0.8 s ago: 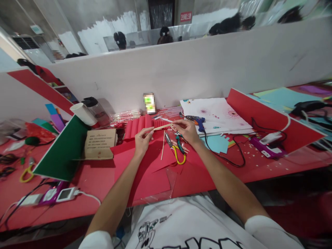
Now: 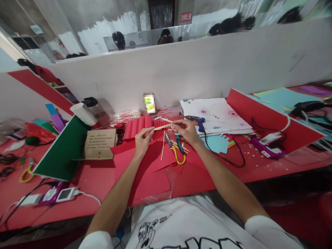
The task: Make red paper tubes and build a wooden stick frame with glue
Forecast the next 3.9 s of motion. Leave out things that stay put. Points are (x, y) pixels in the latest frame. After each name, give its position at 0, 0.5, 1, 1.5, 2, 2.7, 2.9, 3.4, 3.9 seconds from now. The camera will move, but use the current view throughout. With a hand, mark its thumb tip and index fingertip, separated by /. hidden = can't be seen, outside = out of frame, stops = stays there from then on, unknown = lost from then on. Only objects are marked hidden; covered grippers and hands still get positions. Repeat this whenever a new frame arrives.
thin wooden stick piece: (162, 127) (163, 127) (163, 128) (163, 127) (162, 127) (164, 128) (169, 124) (175, 121) (159, 138)
left hand: (154, 131)/(154, 128) (154, 131)/(155, 128) (154, 131)/(155, 129) (154, 131)/(154, 128) (153, 131)/(154, 129) (156, 131)/(154, 129) (154, 130)/(152, 128) (145, 127)/(149, 125) (140, 133)/(143, 132)
right hand: (173, 125)/(172, 124) (173, 126)/(171, 124) (173, 126)/(171, 125) (174, 126)/(172, 124) (174, 125)/(172, 124) (174, 125)/(175, 125) (179, 122)/(178, 123) (183, 121)/(182, 121) (168, 133)/(167, 134)

